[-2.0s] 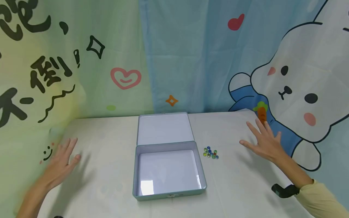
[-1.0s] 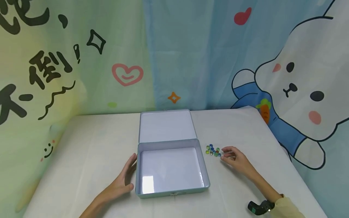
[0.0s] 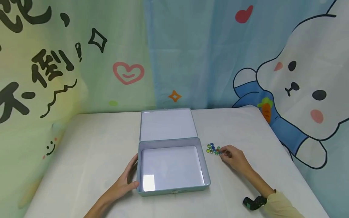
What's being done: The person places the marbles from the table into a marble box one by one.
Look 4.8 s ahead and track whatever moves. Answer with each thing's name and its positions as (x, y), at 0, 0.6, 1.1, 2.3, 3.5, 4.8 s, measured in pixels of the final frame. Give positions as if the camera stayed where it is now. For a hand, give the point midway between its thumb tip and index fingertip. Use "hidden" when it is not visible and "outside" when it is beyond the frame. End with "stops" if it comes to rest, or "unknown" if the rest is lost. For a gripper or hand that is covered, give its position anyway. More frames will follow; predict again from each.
blue glass marble: (220, 153) (216, 140) (178, 137) (146, 166) (175, 161) (175, 161)
right hand: (224, 153) (219, 141) (182, 138) (150, 165) (186, 151) (222, 147)

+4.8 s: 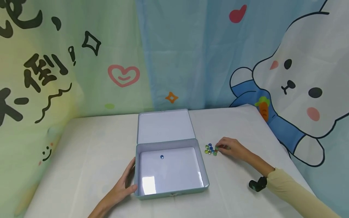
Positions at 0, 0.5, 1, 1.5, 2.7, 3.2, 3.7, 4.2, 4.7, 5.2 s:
green glass marble: (216, 148) (217, 146) (207, 140) (189, 137) (145, 161) (144, 162) (150, 161) stops
right hand: (220, 148) (221, 145) (212, 141) (195, 137) (151, 161) (150, 162) (153, 158) (178, 147) (221, 139) (222, 149)

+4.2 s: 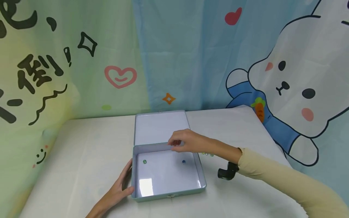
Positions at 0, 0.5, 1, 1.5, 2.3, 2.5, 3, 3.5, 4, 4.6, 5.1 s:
red glass marble: (213, 151) (213, 151) (213, 151) (213, 152) (213, 151) (213, 151) (214, 151) (212, 142) (198, 139) (165, 144) (146, 162)
right hand: (175, 148) (217, 140) (219, 149) (217, 151) (217, 150) (217, 150) (218, 149) (216, 142) (203, 138) (171, 145) (153, 161)

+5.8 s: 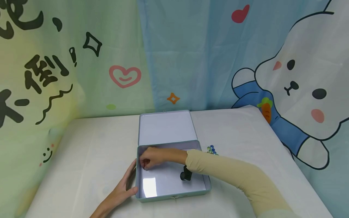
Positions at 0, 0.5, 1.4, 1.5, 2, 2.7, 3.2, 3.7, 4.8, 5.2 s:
red glass marble: (144, 168) (145, 167) (192, 159) stops
green glass marble: (217, 155) (217, 155) (217, 155) (217, 155) (217, 155) (217, 155) (218, 155) (218, 150) (172, 144) (153, 152)
right hand: (150, 167) (150, 166) (193, 135) (204, 137) (223, 154) (220, 155) (221, 155) (220, 149) (177, 145) (159, 152)

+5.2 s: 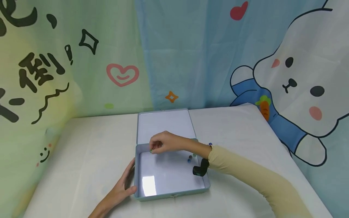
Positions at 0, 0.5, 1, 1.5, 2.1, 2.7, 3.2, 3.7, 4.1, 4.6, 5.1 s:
green glass marble: (151, 151) (145, 166) (144, 167) (194, 164) stops
blue glass marble: (213, 151) (213, 151) (213, 151) (213, 151) (213, 151) (213, 151) (213, 151) (213, 151) (214, 147) (204, 144) (181, 143)
right hand: (158, 151) (150, 164) (150, 166) (154, 159) (203, 139) (217, 151) (216, 151) (217, 152) (218, 147) (208, 144) (187, 144)

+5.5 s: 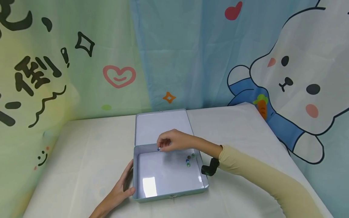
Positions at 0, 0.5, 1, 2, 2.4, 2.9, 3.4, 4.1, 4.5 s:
blue glass marble: (159, 149) (145, 164) (145, 168) (145, 165) stops
dark blue glass marble: (210, 147) (210, 147) (210, 147) (210, 147) (210, 147) (210, 147) (210, 147) (212, 145) (204, 139)
right hand: (165, 149) (152, 163) (151, 167) (165, 152) (200, 140) (215, 146) (214, 147) (215, 145) (208, 139)

